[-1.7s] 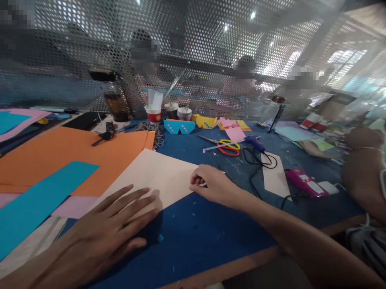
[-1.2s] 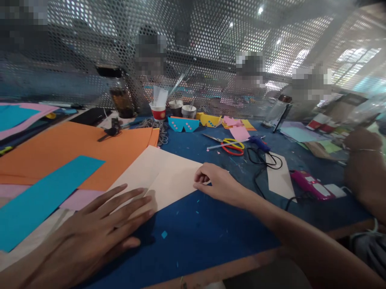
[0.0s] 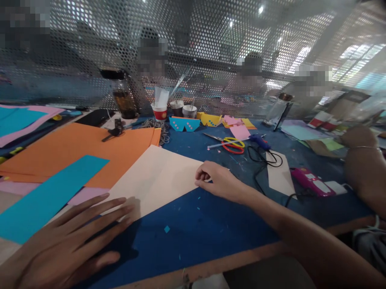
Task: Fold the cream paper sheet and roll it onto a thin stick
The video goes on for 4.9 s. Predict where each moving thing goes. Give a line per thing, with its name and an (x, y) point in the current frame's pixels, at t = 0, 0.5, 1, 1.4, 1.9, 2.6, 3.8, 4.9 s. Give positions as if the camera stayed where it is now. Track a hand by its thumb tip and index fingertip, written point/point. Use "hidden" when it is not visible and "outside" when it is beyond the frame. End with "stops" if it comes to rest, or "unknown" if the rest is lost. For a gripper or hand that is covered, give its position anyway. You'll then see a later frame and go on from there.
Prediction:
left hand: (119, 244)/(136, 216) (170, 195)/(178, 186) (182, 187)/(180, 170) (180, 187)/(180, 170) (180, 189)/(180, 171) (179, 188)/(182, 170) (180, 188)/(180, 169) (172, 190)/(190, 189)
right hand: (198, 181)/(198, 181) (194, 185)/(197, 181) (191, 187)/(196, 180) (199, 184)/(197, 180) (205, 183)/(200, 179) (218, 176)/(210, 174) (229, 167)/(218, 168) (205, 177)/(201, 176)

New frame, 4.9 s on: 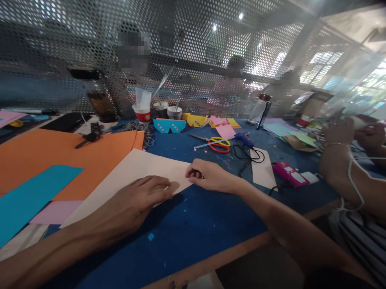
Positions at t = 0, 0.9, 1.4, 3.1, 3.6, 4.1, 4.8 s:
cream paper sheet: (139, 179) (138, 183) (136, 185) (133, 198) (135, 201) (171, 198) (166, 169)
left hand: (157, 195)/(177, 193) (122, 213)/(150, 213) (96, 232)/(128, 221) (109, 190)/(111, 172) (96, 215)/(119, 199) outside/(172, 222) (166, 218)/(170, 184)
right hand: (191, 179)/(188, 178) (192, 179)/(188, 178) (193, 178)/(188, 178) (190, 174)/(189, 174) (187, 175)/(183, 173) (185, 174)/(180, 169) (186, 194)/(181, 189)

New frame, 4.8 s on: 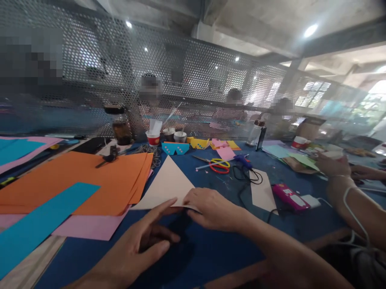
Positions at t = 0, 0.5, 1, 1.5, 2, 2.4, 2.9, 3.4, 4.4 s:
cream paper sheet: (170, 188) (169, 198) (172, 203) (172, 201) (173, 200) (173, 204) (172, 198) (170, 193) (172, 209)
left hand: (168, 235)/(173, 202) (148, 231)/(155, 212) (143, 226)/(154, 207) (135, 219)/(152, 212) (134, 222)/(153, 211) (136, 224)/(151, 218) (139, 223)/(150, 216) (149, 211)/(150, 208) (140, 218)/(150, 215)
right hand: (187, 214)/(183, 209) (198, 212)/(192, 215) (215, 206)/(204, 206) (215, 206)/(202, 202) (212, 203)/(203, 205) (214, 205)/(206, 207) (210, 202)/(206, 206) (205, 200)/(207, 204) (212, 204)/(207, 205)

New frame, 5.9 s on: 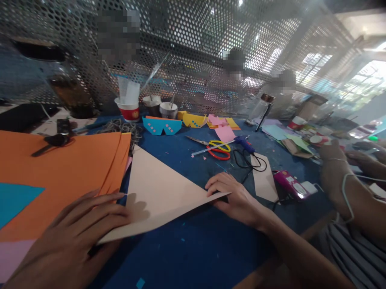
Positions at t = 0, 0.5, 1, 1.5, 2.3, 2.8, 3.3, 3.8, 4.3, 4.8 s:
cream paper sheet: (162, 197) (158, 190) (164, 187) stops
left hand: (121, 232)/(128, 222) (134, 220)/(132, 212) (135, 214)/(123, 221) (137, 213)/(121, 221) (138, 210)/(121, 220) (135, 210)/(125, 206) (124, 219)/(158, 207) (137, 230)/(160, 208) (142, 237)/(161, 214) (145, 240)/(166, 211)
right hand: (209, 197)/(209, 199) (207, 194)/(207, 196) (205, 192)/(212, 194) (205, 191)/(214, 194) (206, 190)/(213, 194) (207, 191)/(215, 194) (206, 191)/(214, 194) (207, 191)/(214, 194) (206, 191)/(215, 194) (207, 191)/(213, 190)

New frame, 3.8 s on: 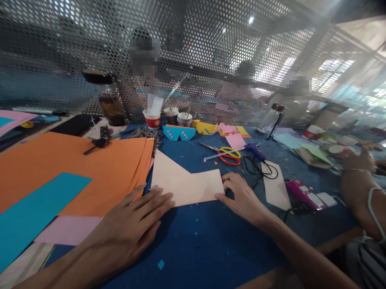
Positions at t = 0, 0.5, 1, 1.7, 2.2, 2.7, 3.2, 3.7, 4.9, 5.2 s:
left hand: (157, 221)/(177, 203) (161, 227)/(177, 209) (164, 229)/(182, 206) (169, 236)/(183, 207) (186, 229)/(196, 200) (182, 234)/(188, 205) (168, 238)/(175, 208) (161, 242)/(168, 208) (163, 228)/(172, 209) (166, 228)/(173, 209)
right hand: (218, 193)/(225, 197) (217, 194)/(226, 197) (218, 193)/(224, 193) (218, 193)/(224, 193) (216, 193)/(224, 192) (217, 193)/(224, 193) (218, 193)/(224, 192) (219, 192)/(223, 192) (182, 200)/(182, 200) (184, 201)/(183, 200)

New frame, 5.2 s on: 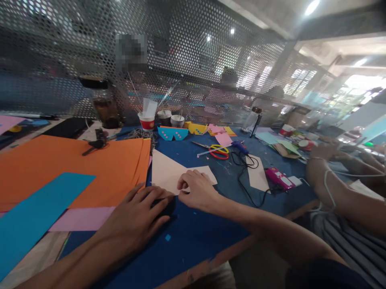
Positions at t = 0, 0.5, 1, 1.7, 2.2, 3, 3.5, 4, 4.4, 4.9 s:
right hand: (182, 191)/(181, 190) (194, 190)/(191, 186) (198, 189)/(195, 185) (207, 188)/(202, 184) (216, 184)/(209, 180) (218, 184)/(210, 180) (194, 190)/(193, 188) (205, 189)/(199, 186) (212, 186)/(204, 185) (218, 180)/(209, 180)

